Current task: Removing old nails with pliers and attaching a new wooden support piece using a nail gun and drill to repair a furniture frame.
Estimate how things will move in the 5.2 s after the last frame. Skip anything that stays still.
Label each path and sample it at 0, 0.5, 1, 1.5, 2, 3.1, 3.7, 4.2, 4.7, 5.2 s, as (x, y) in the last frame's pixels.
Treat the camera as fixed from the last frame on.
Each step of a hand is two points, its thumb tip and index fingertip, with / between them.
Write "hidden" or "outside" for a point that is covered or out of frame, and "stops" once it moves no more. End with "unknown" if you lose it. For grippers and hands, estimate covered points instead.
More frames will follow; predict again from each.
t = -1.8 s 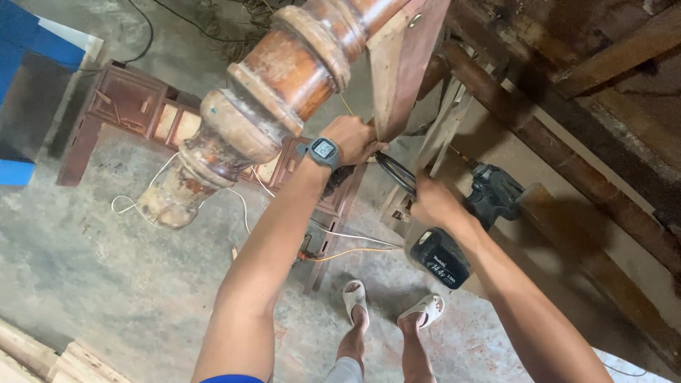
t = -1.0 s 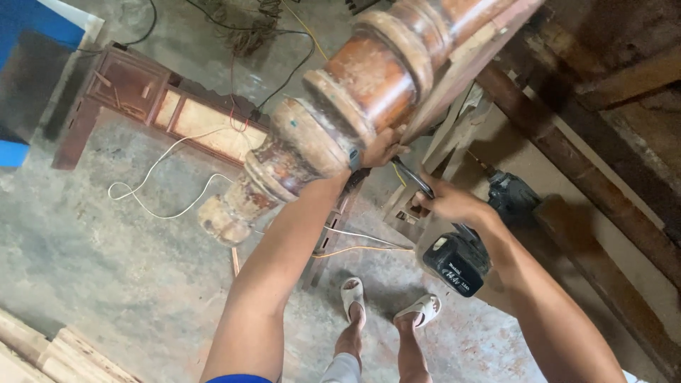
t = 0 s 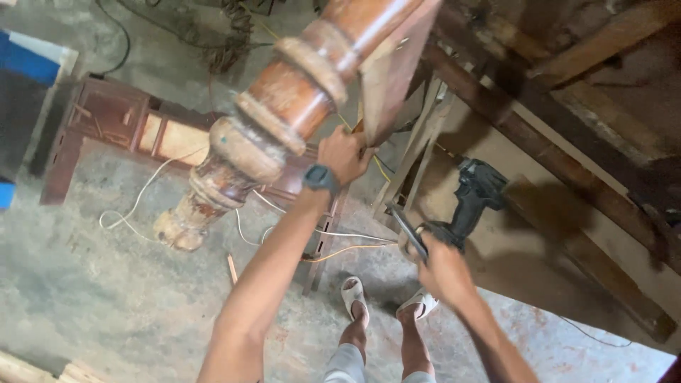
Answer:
black pincer pliers: (410, 232) (507, 305) (535, 291) (537, 261) (541, 272) stops
wooden-handled hammer: hidden hidden hidden hidden outside (373, 228) (349, 210) (352, 211) (340, 221) (340, 225)
left hand: (373, 155)/(364, 153) (362, 147)/(354, 148) (358, 156)/(342, 161) (350, 163)/(343, 164) (363, 161)/(344, 180) (345, 160)/(335, 170) (342, 157)/(332, 165) (354, 156)/(333, 157) (350, 156)/(340, 145) (355, 156)/(343, 152)
right hand: (412, 261)/(413, 249) (485, 309)/(480, 298) (516, 296)/(514, 290) (513, 281)/(543, 262) (639, 295)/(666, 284) (352, 234)/(335, 235) (325, 214)/(315, 221) (331, 213)/(321, 224) (313, 227)/(299, 237) (311, 230)/(298, 239)

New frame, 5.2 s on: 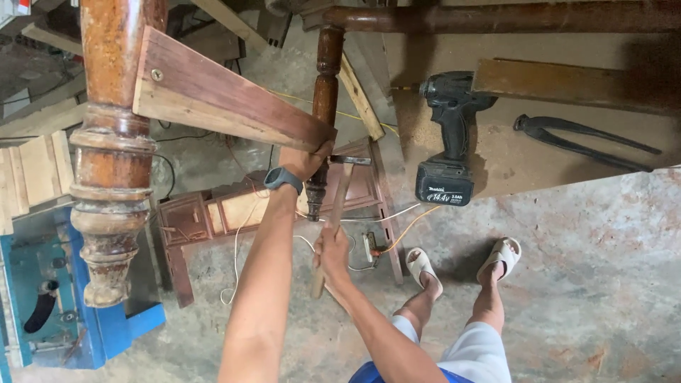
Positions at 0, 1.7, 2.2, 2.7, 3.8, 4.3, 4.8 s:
wooden-handled hammer: (337, 207) (637, 74) stops
left hand: (330, 142)/(322, 144) (329, 141)/(311, 137) (312, 162)/(296, 142) (190, 241)/(191, 223) (181, 95)/(186, 102) (196, 65)/(193, 61) (209, 77)/(210, 79)

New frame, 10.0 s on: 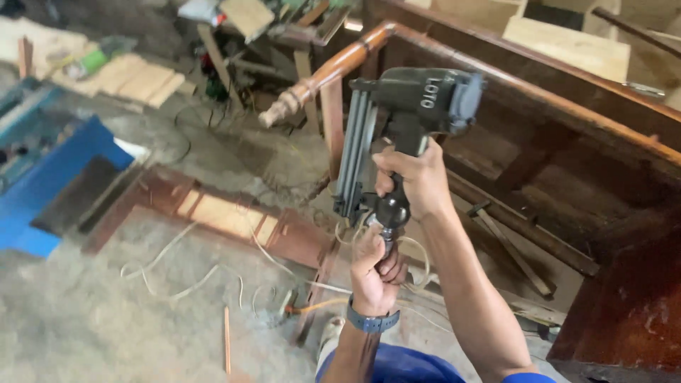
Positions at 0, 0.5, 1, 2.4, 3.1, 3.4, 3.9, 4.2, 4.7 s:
black pneumatic nail gun: (399, 130) (419, 197) (351, 226) (329, 212) (329, 212) (332, 210) (331, 215) (332, 216) (338, 211)
coiled air hose with metal coupler: (385, 243) (387, 268) (320, 271) (302, 242) (305, 243) (308, 240) (307, 246) (307, 248) (310, 240)
left hand: (379, 233)/(377, 251) (389, 264)/(395, 268) (332, 174)/(313, 161) (332, 183)/(325, 183) (335, 177)/(328, 175) (336, 176)/(325, 171) (332, 179)/(320, 172) stops
right hand: (374, 159)/(387, 172) (408, 203)/(411, 218) (345, 228)/(347, 236) (323, 212)/(324, 218) (323, 213)/(327, 220) (325, 213)/(328, 219) (324, 218)/(324, 225) (323, 218)/(323, 225) (328, 213)/(328, 220)

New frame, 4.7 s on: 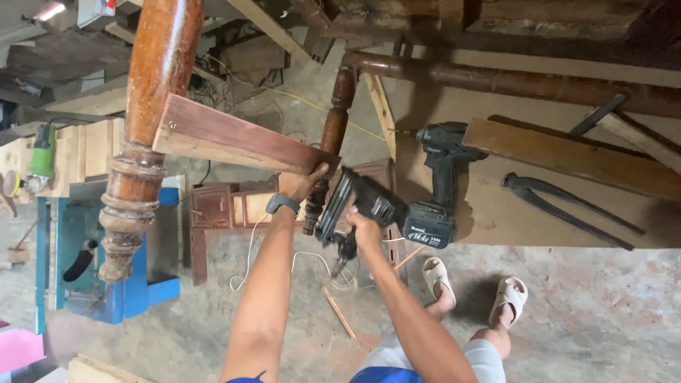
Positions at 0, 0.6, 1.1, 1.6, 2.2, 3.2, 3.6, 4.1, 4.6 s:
coiled air hose with metal coupler: (338, 268) (344, 266) (343, 266) (348, 270) (348, 270) (345, 275) (344, 277) (344, 275) (348, 279)
left hand: (328, 170)/(309, 163) (327, 173)/(310, 165) (328, 179)/(311, 169) (327, 180)/(311, 168) (328, 177)/(311, 165) (322, 173)/(313, 169) (324, 177)/(317, 173) stops

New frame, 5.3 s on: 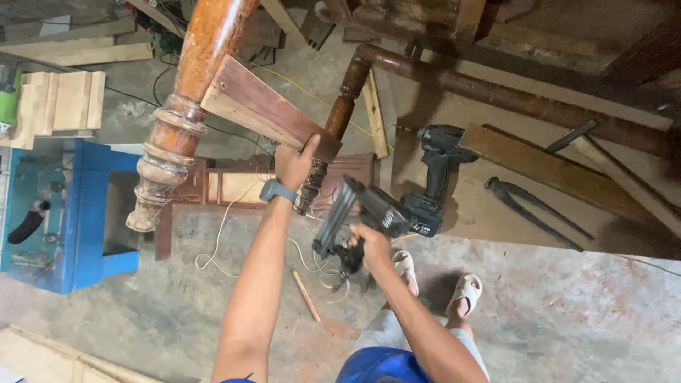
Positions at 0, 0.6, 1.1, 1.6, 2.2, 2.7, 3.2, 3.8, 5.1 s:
black pneumatic nail gun: (360, 220) (355, 193) (357, 191) (369, 237) (377, 238) (413, 263) (413, 263) (424, 265) (480, 283)
coiled air hose with metal coupler: (338, 283) (332, 253) (336, 251) (345, 298) (346, 303) (367, 321) (368, 322) (375, 321) (417, 339)
left hand: (317, 139)/(310, 161) (321, 142)/(317, 147) (321, 145)/(318, 142) (325, 130)/(316, 159) (330, 144)/(322, 158) (351, 140)/(326, 134) (345, 153)/(325, 131) (338, 180)/(330, 161) (350, 208)/(349, 188)
right hand: (351, 227)/(358, 237) (345, 194)/(352, 202) (350, 195)/(356, 202) (361, 242)/(366, 252) (371, 245)/(377, 258) (405, 268)/(408, 250) (405, 269)/(409, 248) (414, 268)/(419, 258) (472, 285)/(478, 275)

